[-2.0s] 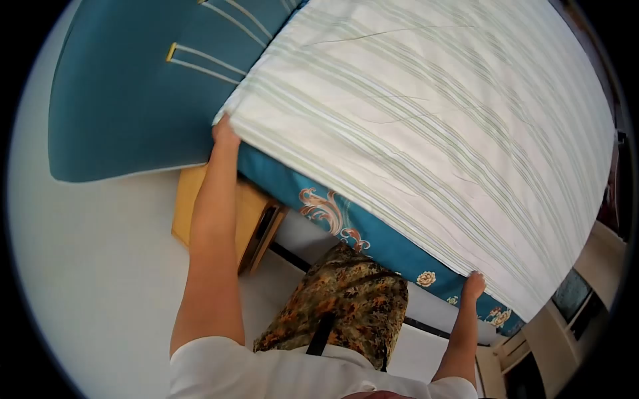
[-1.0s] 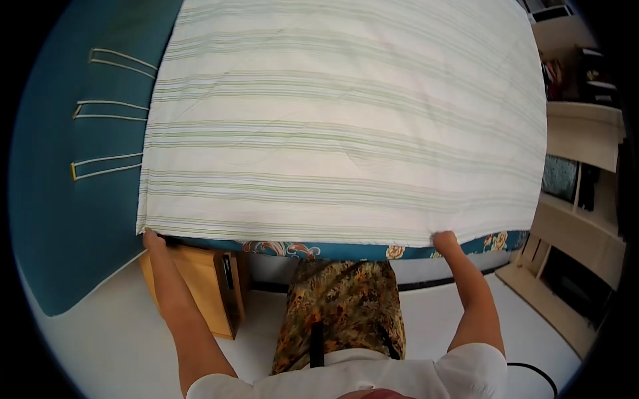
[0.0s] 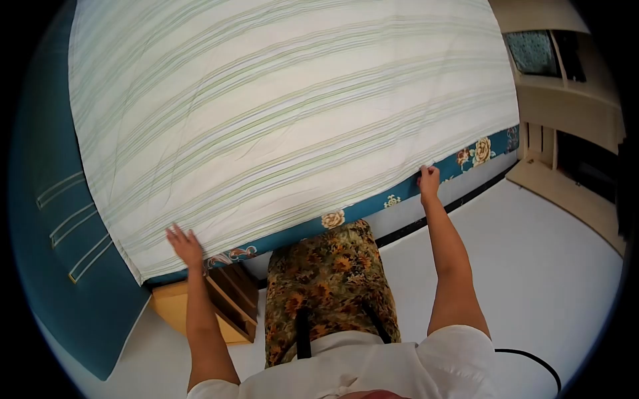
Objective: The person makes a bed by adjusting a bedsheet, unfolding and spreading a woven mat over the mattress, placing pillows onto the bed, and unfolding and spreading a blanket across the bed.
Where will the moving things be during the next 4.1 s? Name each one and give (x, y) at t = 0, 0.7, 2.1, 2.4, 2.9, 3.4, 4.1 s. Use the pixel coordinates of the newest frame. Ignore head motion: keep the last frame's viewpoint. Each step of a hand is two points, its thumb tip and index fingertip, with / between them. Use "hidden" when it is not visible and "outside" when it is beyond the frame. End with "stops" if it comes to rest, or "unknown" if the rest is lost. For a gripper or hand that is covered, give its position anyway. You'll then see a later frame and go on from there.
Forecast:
white bedsheet with green stripes: (285, 100) (360, 83) (382, 48) (352, 60) (345, 83) (316, 4) (316, 4)
left hand: (189, 232)/(173, 224) (261, 192)/(236, 191) (377, 182)/(373, 181) (366, 186)/(358, 185) (368, 194)/(362, 192) (431, 155)/(425, 137) (381, 180)/(371, 163)
right hand: (423, 166)/(425, 169) (478, 146)/(482, 146) (504, 133)/(504, 138) (512, 128)/(513, 129) (513, 137)/(512, 141) (472, 112)/(472, 98) (483, 152)/(482, 146)

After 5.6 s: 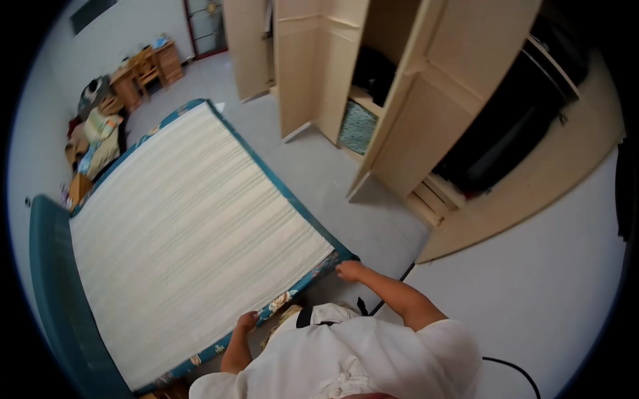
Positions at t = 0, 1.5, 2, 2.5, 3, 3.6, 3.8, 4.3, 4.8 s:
light wooden wardrobe door: (298, 70) (298, 70) (298, 70) (298, 70) (305, 21) (316, 33) (316, 33) hidden hidden
left hand: (259, 316)/(256, 313) (326, 264)/(321, 268) (273, 160)/(269, 162) (255, 161)/(252, 167) (217, 119)/(215, 122) (207, 116)/(206, 120) (207, 113)/(206, 117) (192, 98)/(191, 102) (179, 82)/(179, 86)
right hand: (339, 276)/(338, 271) (365, 173)/(361, 173) (329, 129)/(328, 129) (285, 84)/(284, 85) (267, 75)/(269, 76) (253, 71)/(255, 73) (249, 68)/(251, 69) (226, 61)/(228, 62) (203, 62)/(204, 64)

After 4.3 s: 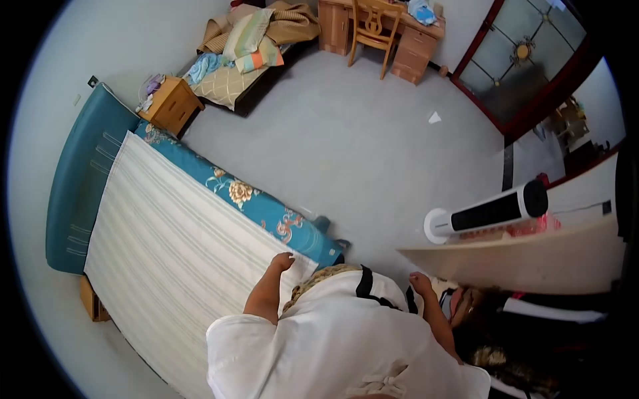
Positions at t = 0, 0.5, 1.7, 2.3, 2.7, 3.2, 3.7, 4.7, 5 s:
tan woven mat: (285, 25) (285, 25) (285, 25) (285, 25) (285, 25) (285, 25) (278, 26) outside outside
left hand: (294, 260)/(292, 255) (320, 193)/(319, 191) (268, 126)/(265, 129) (266, 76)/(263, 80) (260, 63)/(258, 67) (256, 25)/(255, 27) (270, 18)/(269, 21) outside/(264, 3) outside
right hand: (409, 278)/(411, 275) (405, 199)/(404, 198) (356, 84)/(356, 85) (336, 44)/(337, 45) (304, 16)/(304, 17) (301, 6)/(305, 4) (300, 5)/(306, 4) outside outside

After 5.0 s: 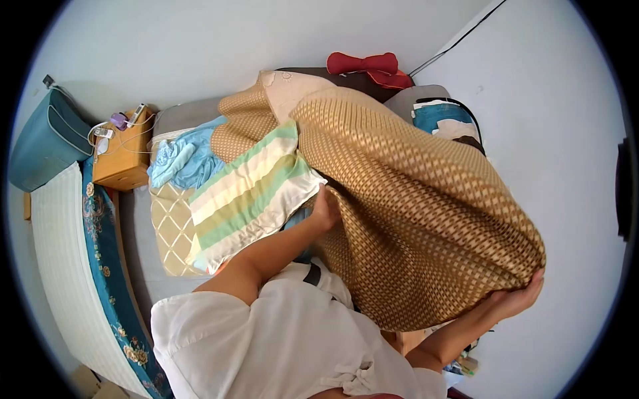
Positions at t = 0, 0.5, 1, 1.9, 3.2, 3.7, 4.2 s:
tan woven mat: (409, 204) (413, 224) (453, 200) (301, 233) (147, 368) (52, 321) (62, 316)
left hand: (325, 184)/(340, 194) (361, 167)/(359, 171) (419, 72)/(421, 72) (132, 181)/(147, 172) (90, 374)/(92, 366) unknown
right hand: (543, 272)/(538, 263) (530, 335)/(531, 318) (515, 384)/(524, 364) (500, 373)/(486, 358) unknown

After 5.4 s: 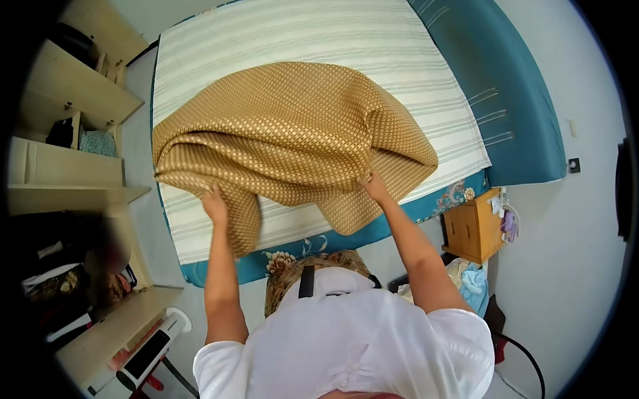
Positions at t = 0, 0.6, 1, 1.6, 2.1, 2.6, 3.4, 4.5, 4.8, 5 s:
tan woven mat: (295, 140) (261, 181) (261, 203) (293, 206) (302, 192) (304, 175) (320, 181) (321, 93) stops
left hand: (213, 186)/(213, 195) (118, 322)/(113, 313) (174, 299)/(172, 291) (241, 289)/(242, 282) (244, 307)/(247, 300) (254, 315)/(257, 309) (242, 283)/(241, 282) (252, 262)/(246, 258) (272, 273)/(268, 267) (278, 260)/(273, 256)
right hand: (357, 179)/(370, 165) (384, 117)/(385, 121) (495, 89)/(488, 90) (436, 184)/(442, 174) (350, 161)/(355, 141) (330, 154)/(333, 129) (358, 176)/(360, 180) (379, 174)/(388, 156) (408, 201)/(421, 207) (399, 196)/(402, 199)

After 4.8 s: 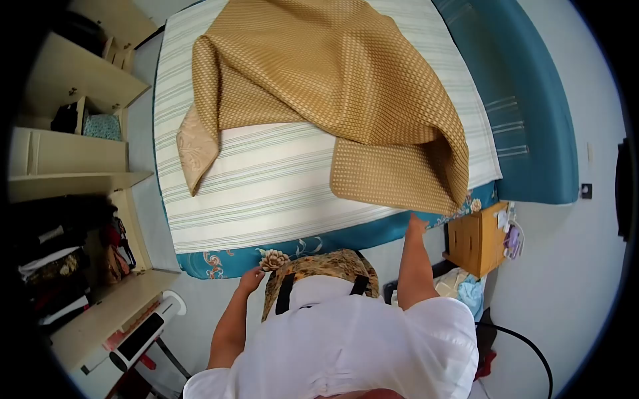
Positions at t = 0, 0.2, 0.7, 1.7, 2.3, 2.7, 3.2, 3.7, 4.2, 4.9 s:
tan woven mat: (334, 85) (334, 85) (348, 93) (389, 275) (379, 293) (364, 302) (321, 226) (244, 260) (230, 203) (390, 142)
left hand: (264, 273)/(260, 266) (270, 262)/(266, 256) (297, 273)/(292, 267) (287, 258)/(314, 245) (275, 276)/(279, 274) (276, 387)/(277, 377) (286, 328)/(291, 324) (253, 329)/(250, 319) (268, 330)/(269, 326) (436, 246)/(429, 246)
right hand: (410, 211)/(424, 218) (402, 205)/(405, 207) (363, 194)/(359, 197) (511, 374)/(516, 360) (504, 340)/(505, 326) (452, 302)/(445, 296) (487, 252)/(479, 246) (161, 291)/(156, 271) (227, 316)/(227, 304) (576, 134)/(575, 133)

